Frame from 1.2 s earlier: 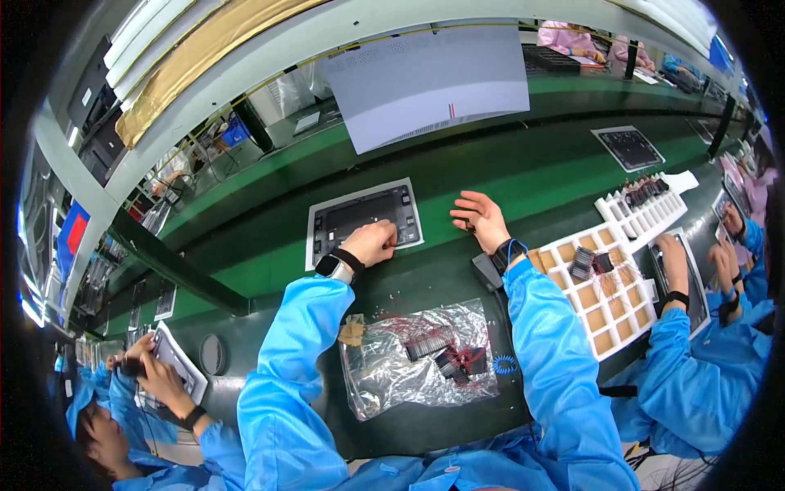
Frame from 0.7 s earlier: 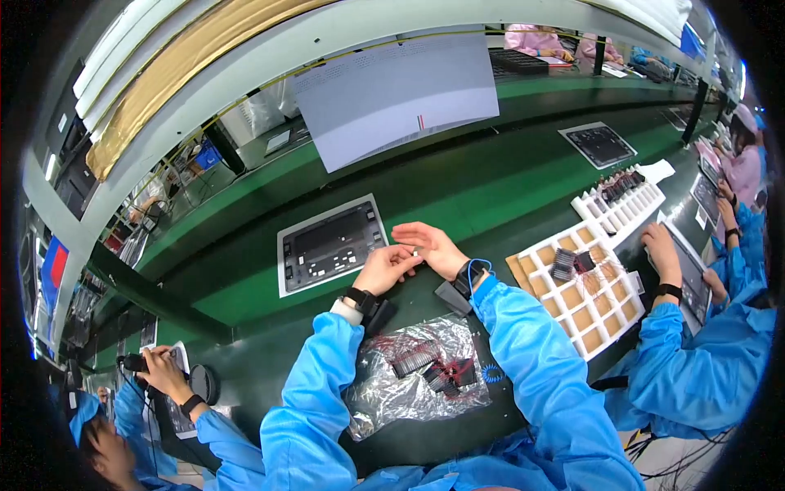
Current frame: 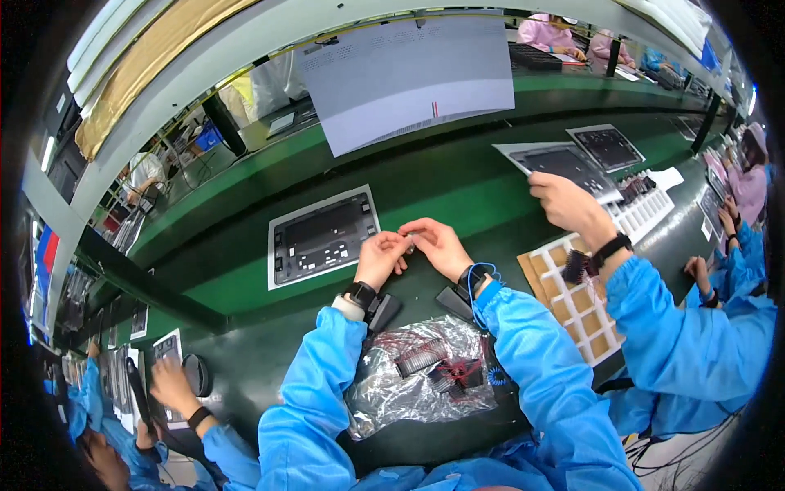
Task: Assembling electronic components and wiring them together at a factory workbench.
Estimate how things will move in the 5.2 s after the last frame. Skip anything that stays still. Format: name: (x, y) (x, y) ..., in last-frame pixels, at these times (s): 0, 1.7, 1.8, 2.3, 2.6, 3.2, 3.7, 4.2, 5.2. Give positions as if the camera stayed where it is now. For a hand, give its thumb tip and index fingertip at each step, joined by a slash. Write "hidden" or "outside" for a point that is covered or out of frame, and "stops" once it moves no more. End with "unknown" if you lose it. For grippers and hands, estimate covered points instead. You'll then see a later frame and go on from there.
small black speaker module: (413, 238) (483, 196) (471, 195) (453, 195) (449, 196) (397, 213) hidden hidden (359, 215)
small black speaker module: (405, 242) (392, 234) (390, 236) (388, 235) (389, 233) (373, 225) (415, 185) (458, 167) (452, 170)
left hand: (411, 241)/(408, 243) (397, 228)/(396, 228) (397, 228)/(396, 229) (398, 227)/(399, 230) (402, 226)/(402, 228) (377, 220)/(382, 225) (407, 183)/(406, 195) (461, 172)/(453, 175) (455, 174)/(441, 182)
right hand: (414, 241)/(405, 228) (480, 206)/(482, 202) (468, 208)/(472, 204) (456, 207)/(456, 205) (450, 208)/(453, 206) (403, 232)/(401, 224) (438, 200)/(443, 211) (487, 194)/(482, 214) (483, 197)/(479, 216)

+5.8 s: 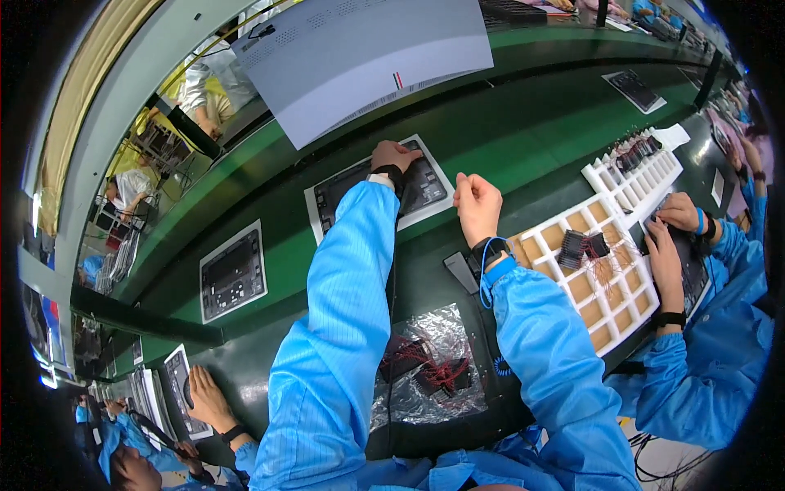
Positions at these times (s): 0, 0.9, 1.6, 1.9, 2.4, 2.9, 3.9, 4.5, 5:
small black speaker module: (413, 150) (298, 222) stops
left hand: (421, 152)/(406, 158) (350, 238)/(361, 241) (362, 259)/(365, 258) (361, 260)/(364, 259) (356, 255)/(361, 253) (352, 258)/(356, 258) (351, 256)/(356, 256) (356, 262)/(360, 262) (356, 255)/(361, 254)
right hand: (460, 175)/(459, 197) (455, 173)/(454, 194) (443, 179)/(447, 198) (442, 178)/(448, 198) (538, 381)/(529, 402) (545, 483)/(539, 486) (656, 299)/(655, 290) (656, 220)/(656, 209) (684, 195)/(688, 193)

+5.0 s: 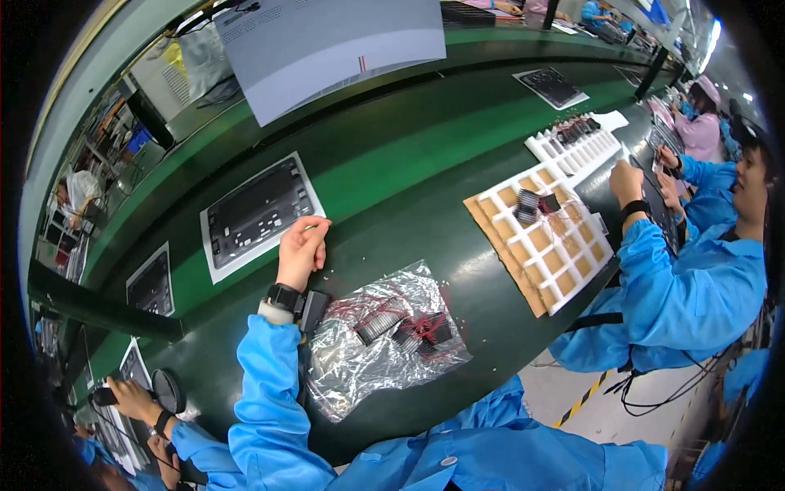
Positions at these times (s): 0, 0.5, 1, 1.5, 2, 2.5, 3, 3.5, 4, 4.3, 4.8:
stack of black speaker modules with red wires: (379, 322) (379, 322) (379, 322) (379, 322) (379, 322) (379, 322) (383, 316) (370, 316) (379, 309) (356, 297) (342, 289)
right hand: (630, 174)/(634, 172) (525, 130)/(529, 128) (438, 128)/(444, 127) (540, 105)/(542, 106) (530, 77)/(532, 77) (646, 213)/(645, 198) (559, 165)/(554, 161) (628, 195)/(624, 193) (648, 204)/(641, 191) (625, 221)/(616, 206) (591, 282)/(580, 279)

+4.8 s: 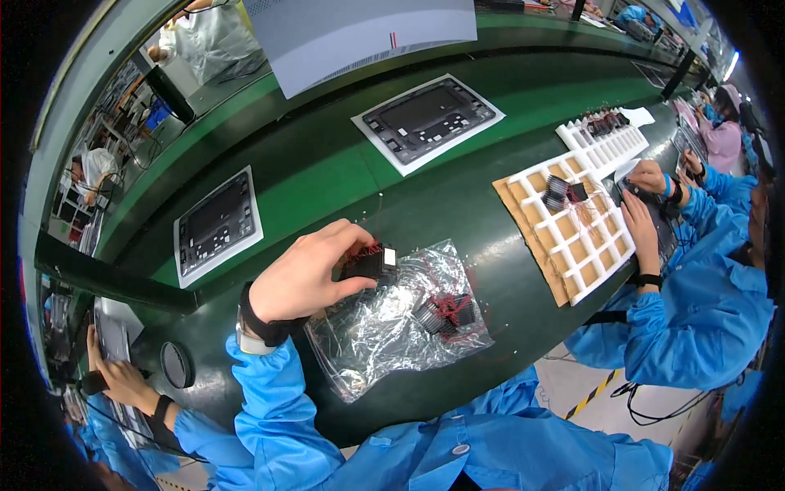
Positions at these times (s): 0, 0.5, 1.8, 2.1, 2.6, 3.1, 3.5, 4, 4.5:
stack of black speaker modules with red wires: (368, 263) (424, 279) (437, 216) (445, 224) (463, 207) stops
small black speaker module with white label: hidden hidden hidden (416, 214) (305, 122) (340, 90) (385, 101) (398, 104) (390, 103)
left hand: (371, 284)/(370, 247) (422, 308)/(433, 255) (400, 222)/(398, 207) (407, 213)/(412, 208) (305, 126)/(310, 133) (339, 91)/(330, 109) (385, 100)/(379, 113) (398, 104)/(389, 115) (391, 106)/(374, 117)
right hand: (607, 273)/(597, 268) (560, 377)/(554, 376) (429, 228)/(425, 203) (433, 232)/(426, 212) (448, 207)/(450, 179) (448, 210)/(451, 192) (445, 212)/(449, 196) (446, 213)/(448, 205) (446, 213)/(450, 203)

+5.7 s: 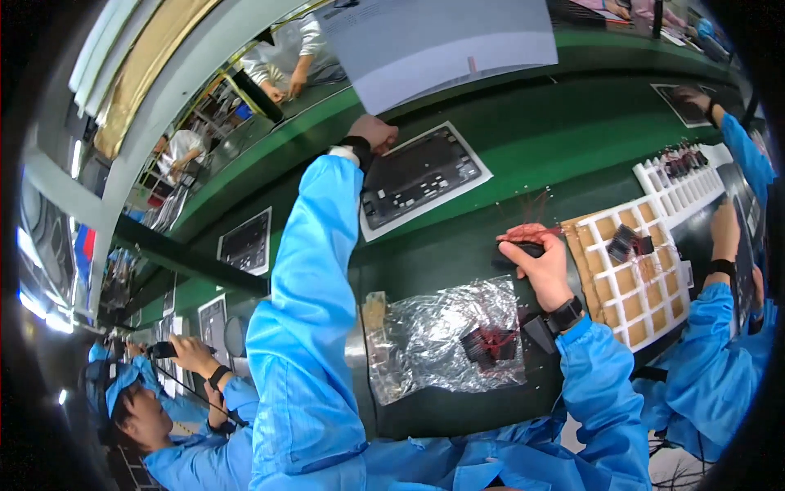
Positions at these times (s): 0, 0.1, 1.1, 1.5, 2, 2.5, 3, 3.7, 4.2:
stack of black speaker modules with red wires: (520, 250) (518, 249) (520, 249) (520, 248) (518, 248) (518, 247) (521, 246) (499, 241) (446, 247)
left hand: (397, 128)/(391, 140) (381, 142)/(370, 153) (352, 188)/(341, 199) (350, 204)/(339, 208) (336, 202)/(322, 196) (319, 211)/(321, 200) (364, 193)/(367, 188) (495, 227)/(500, 222) (450, 215)/(471, 224)

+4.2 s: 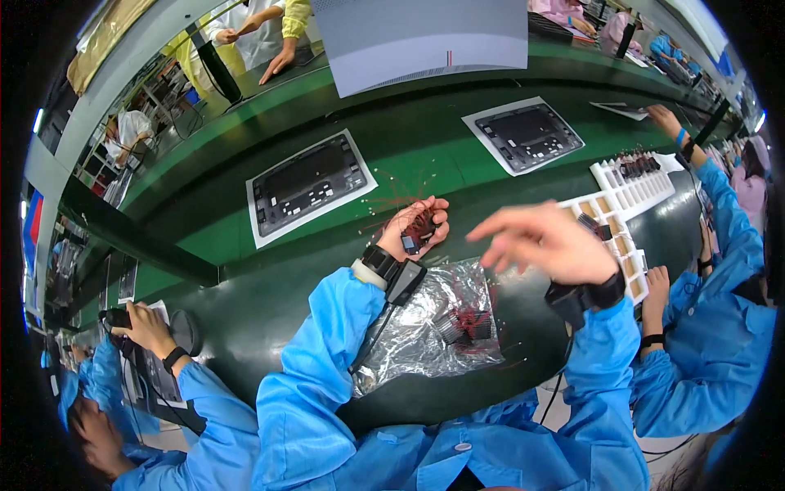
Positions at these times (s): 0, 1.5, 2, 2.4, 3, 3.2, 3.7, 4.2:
stack of black speaker modules with red wires: (420, 230) (537, 339) (531, 322) (517, 314) (510, 311) (503, 297) (415, 172) (431, 170)
left hand: (425, 198)/(445, 208) (563, 325)/(555, 335) (552, 300)/(553, 313) (536, 299)/(537, 297) (532, 291)/(531, 301) (526, 280)/(525, 282) (425, 161)/(421, 154) (439, 162)/(433, 147)
right hand: (504, 247)/(478, 234) (501, 56)/(496, 66) (508, 111)/(509, 114) (455, 135)/(464, 133) (440, 137)/(445, 130) (444, 135)/(445, 130) (450, 143)/(446, 136) (451, 148)/(442, 141)

